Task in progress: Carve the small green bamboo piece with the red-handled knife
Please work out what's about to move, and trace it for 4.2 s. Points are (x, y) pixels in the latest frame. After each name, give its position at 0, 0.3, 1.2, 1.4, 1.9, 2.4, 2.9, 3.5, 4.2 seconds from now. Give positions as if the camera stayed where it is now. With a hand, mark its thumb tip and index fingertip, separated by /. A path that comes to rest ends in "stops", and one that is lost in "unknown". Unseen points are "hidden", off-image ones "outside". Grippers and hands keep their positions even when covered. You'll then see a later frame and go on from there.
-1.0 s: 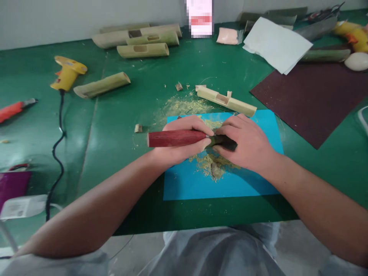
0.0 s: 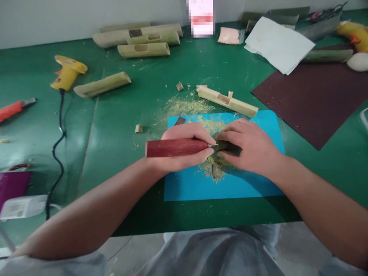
red-handled carving knife: (179, 147) (180, 157) (174, 154) (163, 155) (160, 153) (174, 155) (177, 156) (176, 154) (172, 154)
small green bamboo piece: (222, 146) (223, 146) (218, 145) (214, 146) (213, 147) (217, 146) stops
left hand: (213, 151)/(214, 148) (213, 154)/(218, 151) (207, 152)/(208, 155) (201, 150)/(202, 155) (199, 148)/(200, 154) (211, 155)/(215, 152) (211, 156)/(215, 150) (211, 154)/(214, 150) (213, 151)/(211, 155)

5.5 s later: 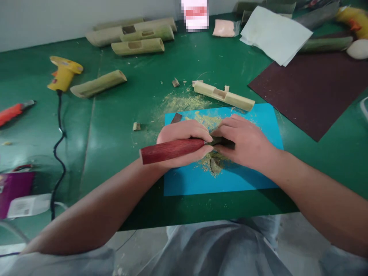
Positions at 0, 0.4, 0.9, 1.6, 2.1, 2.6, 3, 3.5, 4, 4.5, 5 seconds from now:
red-handled carving knife: (174, 150) (172, 156) (172, 149) (176, 153) (177, 153) (173, 157) (161, 154) (173, 150) (173, 152) (168, 151) (154, 149)
small green bamboo piece: (217, 141) (215, 142) (216, 141) (218, 141) (218, 141) (215, 141) (209, 142) (215, 141) (215, 141) (212, 141) (207, 142)
left hand: (212, 148)/(212, 146) (212, 146)/(207, 152) (211, 146)/(209, 146) (214, 150)/(214, 148) (214, 150)/(215, 149) (215, 146)/(208, 151) (206, 143)/(196, 150) (212, 148)/(209, 146) (213, 150)/(211, 148) (215, 150)/(203, 150) (199, 141)/(195, 144)

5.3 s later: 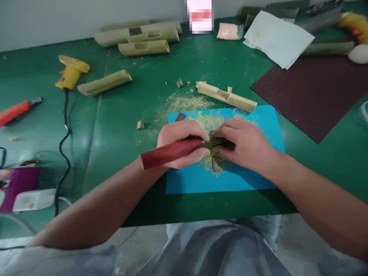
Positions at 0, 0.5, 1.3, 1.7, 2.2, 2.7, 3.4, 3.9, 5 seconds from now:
red-handled carving knife: (174, 152) (176, 153) (168, 150) (159, 153) (173, 152) (162, 152) (165, 151) (169, 135) (182, 144)
left hand: (212, 153)/(208, 144) (209, 150)/(212, 150) (205, 146)/(205, 148) (199, 144)/(198, 150) (209, 153)/(209, 148) (201, 148)/(200, 147) (200, 156)/(193, 140) (199, 147)/(196, 136) (208, 153)/(210, 143)

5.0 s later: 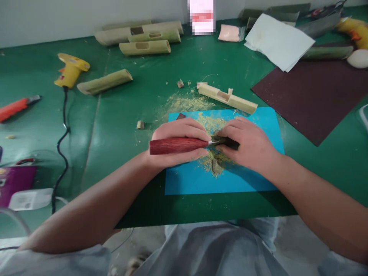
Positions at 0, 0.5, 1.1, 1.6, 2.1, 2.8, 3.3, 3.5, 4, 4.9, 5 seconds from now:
red-handled carving knife: (182, 145) (182, 145) (181, 144) (171, 147) (150, 138) (170, 138) (167, 133) (169, 135) (177, 143) (178, 145) (178, 145)
small green bamboo piece: (219, 140) (219, 141) (218, 141) (211, 142) (209, 142) (211, 147) (208, 151) (209, 151) (215, 149) stops
left hand: (208, 154)/(210, 145) (209, 154)/(210, 144) (209, 154)/(210, 144) (206, 148)/(207, 147) (191, 141)/(191, 138) (198, 144)/(201, 135) (190, 138)/(198, 132) (194, 143)/(200, 137) (205, 154)/(208, 143) stops
right hand: (218, 144)/(217, 141) (218, 144)/(218, 142) (218, 144)/(217, 142) (217, 146)/(218, 143) (218, 144)/(219, 142) (219, 149)/(219, 142) (217, 156)/(221, 147) (219, 155)/(220, 147) stops

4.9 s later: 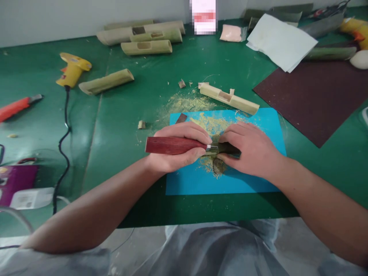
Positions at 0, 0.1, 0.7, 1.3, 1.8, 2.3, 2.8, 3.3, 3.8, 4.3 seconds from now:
red-handled carving knife: (179, 146) (180, 146) (180, 152) (179, 156) (169, 157) (169, 151) (169, 145) (166, 151) (169, 147) (180, 152)
left hand: (207, 153)/(211, 145) (207, 153)/(211, 145) (215, 160)/(214, 155) (223, 163)/(215, 157) (207, 155)/(204, 156) (211, 152)/(205, 154) (209, 143)/(198, 151) (207, 144)/(199, 153) (204, 148)/(206, 147) (214, 153)/(216, 153)

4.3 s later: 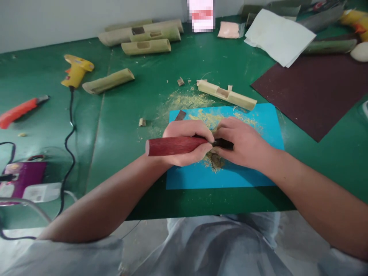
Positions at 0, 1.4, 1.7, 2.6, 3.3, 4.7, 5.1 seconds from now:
red-handled carving knife: (179, 146) (178, 143) (167, 145) (161, 137) (161, 140) (164, 150) (164, 149)
small green bamboo piece: (218, 143) (219, 143) (211, 145) stops
left hand: (212, 147)/(213, 147) (216, 148)/(211, 149) (206, 141)/(198, 149) (199, 140)/(197, 143) (200, 141)/(198, 146) (202, 143)/(200, 151) (200, 142)/(199, 150)

